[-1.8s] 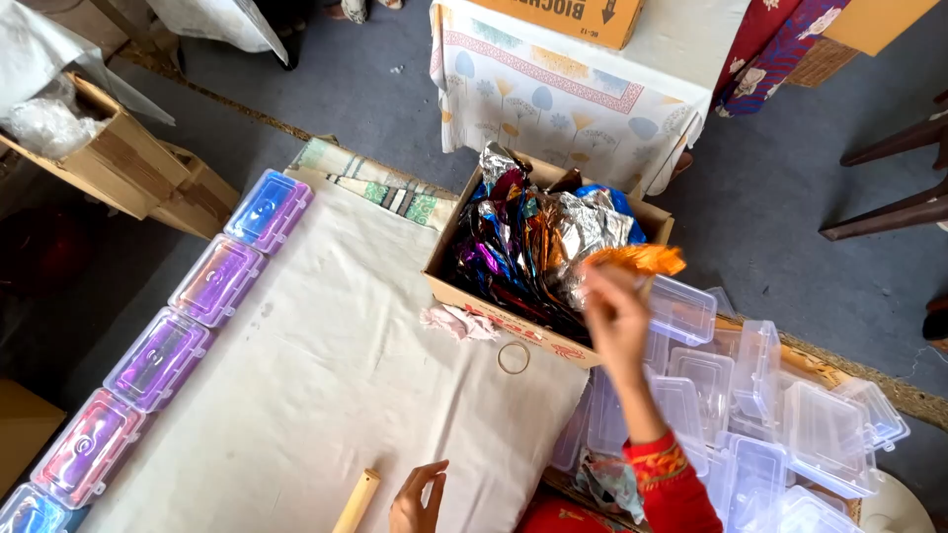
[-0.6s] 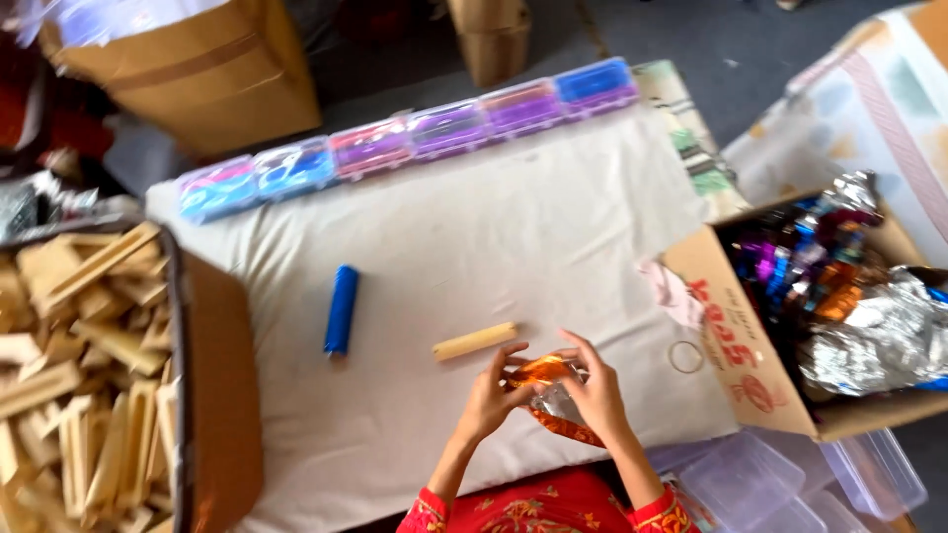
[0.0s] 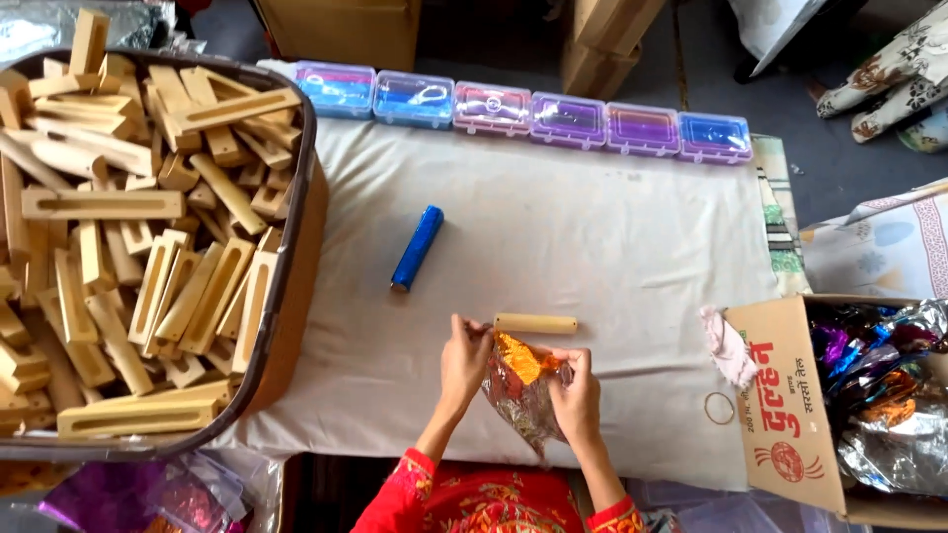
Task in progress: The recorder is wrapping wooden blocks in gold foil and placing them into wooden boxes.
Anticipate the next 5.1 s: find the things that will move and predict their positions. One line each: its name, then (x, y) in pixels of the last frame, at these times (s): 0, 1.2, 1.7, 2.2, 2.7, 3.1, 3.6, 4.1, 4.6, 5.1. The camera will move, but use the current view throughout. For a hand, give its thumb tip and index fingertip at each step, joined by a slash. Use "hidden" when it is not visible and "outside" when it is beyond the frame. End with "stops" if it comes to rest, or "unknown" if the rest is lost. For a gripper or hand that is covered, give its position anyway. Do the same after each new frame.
orange-gold foil sheet: (523, 382) (500, 374) (505, 349) (521, 340) (525, 359) (523, 369) (527, 369) (534, 366) (537, 366) (524, 371)
slotted wooden block: (535, 323) (536, 328) (514, 397) (508, 382) hidden hidden hidden hidden hidden hidden
left hand: (490, 331)/(473, 330) (490, 373)/(480, 360) (506, 360)/(507, 305) (512, 354)/(546, 312) (481, 363)/(486, 341) (477, 393)/(499, 372) (499, 407)/(494, 394) (493, 377)/(493, 365) (498, 371)/(497, 360) (488, 362)/(491, 350)
right hand: (557, 367)/(563, 356) (553, 342)/(551, 315) (541, 399)/(530, 373) (529, 394)/(521, 367) (524, 383)/(526, 364) (527, 368)/(527, 354) (529, 368)/(531, 347) (530, 367)/(532, 344) (538, 363)/(540, 347) (541, 371)/(542, 360)

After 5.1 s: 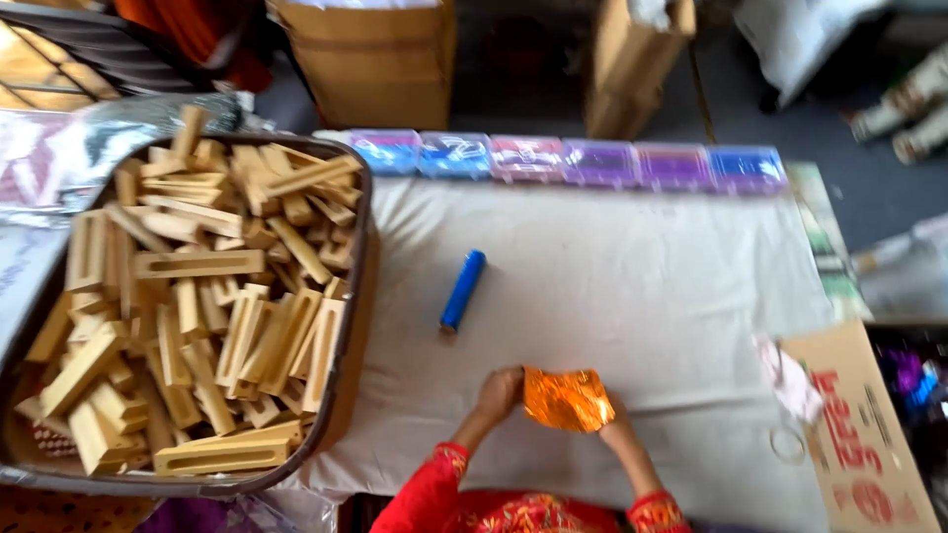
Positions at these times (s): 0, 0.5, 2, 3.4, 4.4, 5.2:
orange-gold foil sheet: (566, 400) (564, 382) (560, 370) (559, 383) (561, 377) (551, 373)
left hand: (530, 392)/(532, 380) (527, 382)/(530, 368) (537, 388)/(538, 366) (519, 379)/(518, 366) (524, 370)/(535, 363) (519, 363)/(534, 357)
right hand: (583, 400)/(584, 389) (578, 389)/(584, 380) (572, 389)/(582, 371) (597, 382)/(602, 364) (593, 373)/(600, 353) (593, 377)/(577, 362)

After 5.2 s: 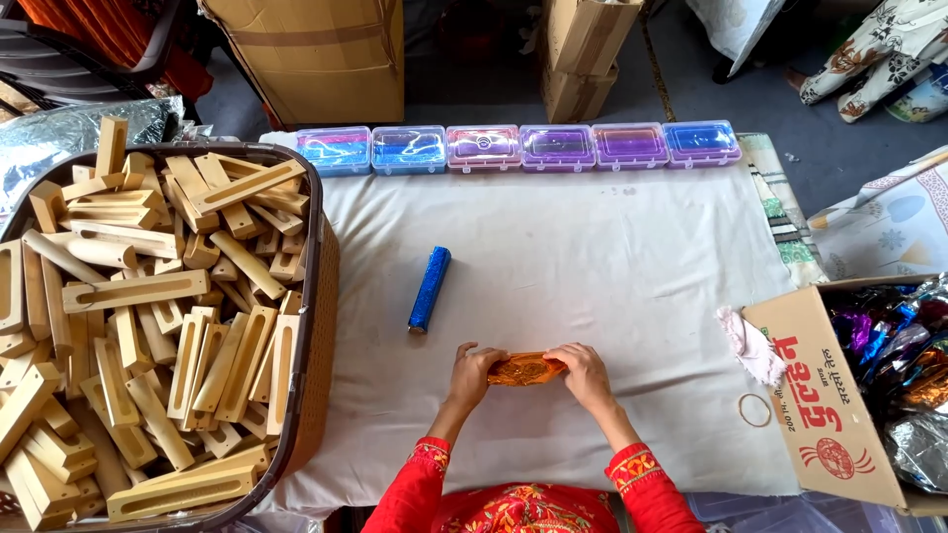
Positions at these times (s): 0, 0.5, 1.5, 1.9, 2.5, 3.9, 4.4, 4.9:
orange-gold foil sheet: (524, 369) (525, 370) (531, 361) (527, 359) (523, 360) (465, 281) stops
left hand: (491, 362)/(506, 355) (504, 382)/(506, 357) (511, 380)/(513, 351) (510, 372)/(516, 350) (509, 377)/(511, 350) (463, 312)/(447, 298) (464, 309)/(451, 294) (458, 305)/(443, 295)
right hand: (566, 368)/(549, 355) (569, 370)/(546, 353) (555, 364)/(545, 349) (544, 367)/(540, 347) (543, 361)/(539, 350) unknown

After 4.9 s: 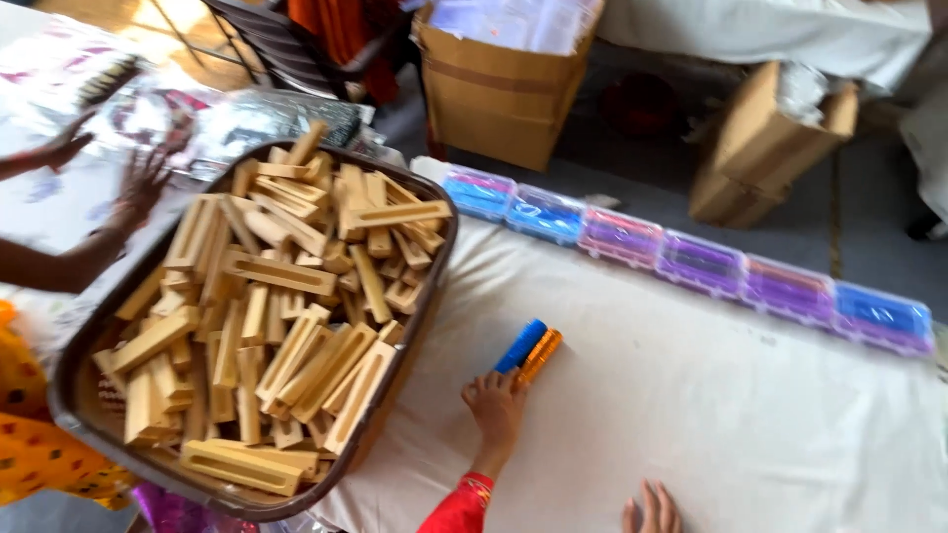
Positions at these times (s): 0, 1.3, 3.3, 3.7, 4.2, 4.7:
pale pink cloth rag: outside outside (629, 525) (593, 516) (571, 507) (631, 486)
left hand: (525, 384)/(514, 368) (557, 504)/(555, 460) unknown
right hand: (633, 500)/(648, 485) (635, 495)/(653, 475) outside/(634, 513) (600, 524)/(605, 507) (583, 511)/(581, 481) (641, 480)/(634, 471)

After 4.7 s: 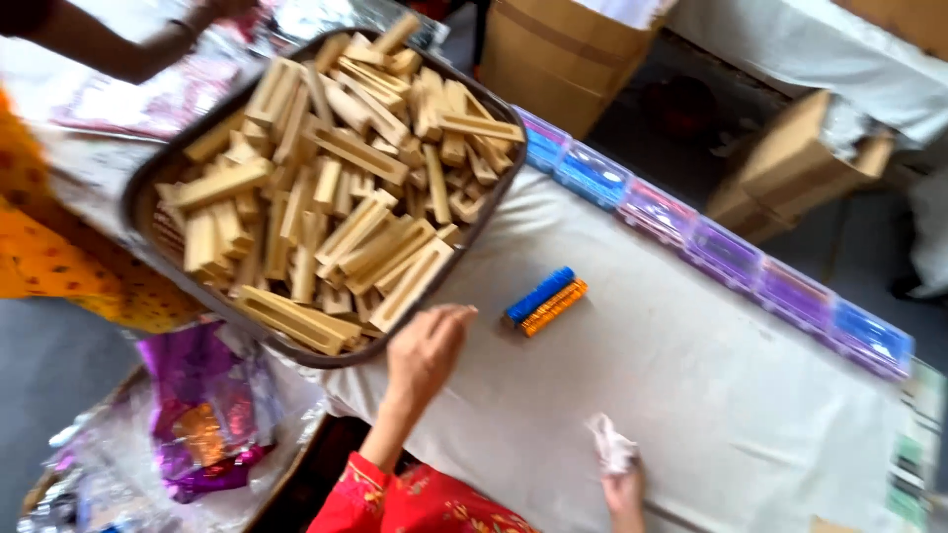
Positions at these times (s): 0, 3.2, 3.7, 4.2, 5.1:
slotted wooden block: (481, 127) (620, 414) (613, 396) stops
slotted wooden block: (355, 151) (355, 151) (355, 151) (373, 171) (630, 418)
pale pink cloth rag: (612, 444) hidden hidden hidden (673, 520)
left hand: (460, 322)/(467, 310) (610, 416)/(624, 400) (510, 344)/(520, 323) (365, 181)/(383, 154) (634, 406)/(638, 399)

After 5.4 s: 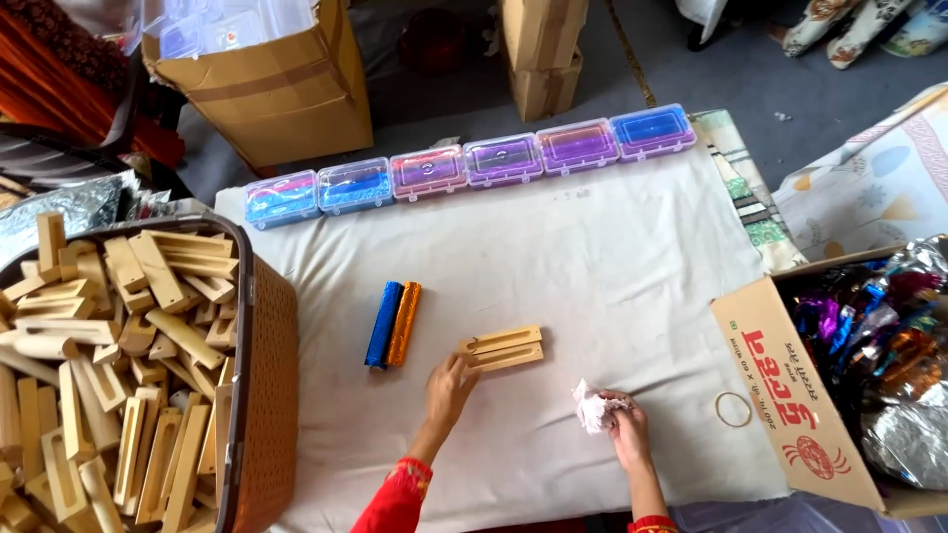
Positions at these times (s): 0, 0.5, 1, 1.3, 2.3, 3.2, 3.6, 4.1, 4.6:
slotted wooden block: (507, 357) (521, 384) (530, 380) (515, 387) (512, 382) (525, 374) (514, 387) (517, 382) (532, 371)
pale pink cloth rag: (595, 407) (590, 406) (494, 406) (537, 359) (531, 362) (487, 400) (542, 359) (545, 357) (496, 400)
left hand: (479, 369)/(474, 354) (489, 402)/(491, 400) (487, 398)/(498, 397) (495, 398)/(503, 394) (488, 400)/(495, 392) stops
right hand: (609, 402)/(601, 391) (614, 385)/(597, 389) (512, 413)/(493, 390) (545, 387)/(532, 355) (534, 390)/(520, 364) (505, 415)/(488, 388) (547, 379)/(534, 356) (552, 368)/(540, 352) (496, 420)/(494, 409)

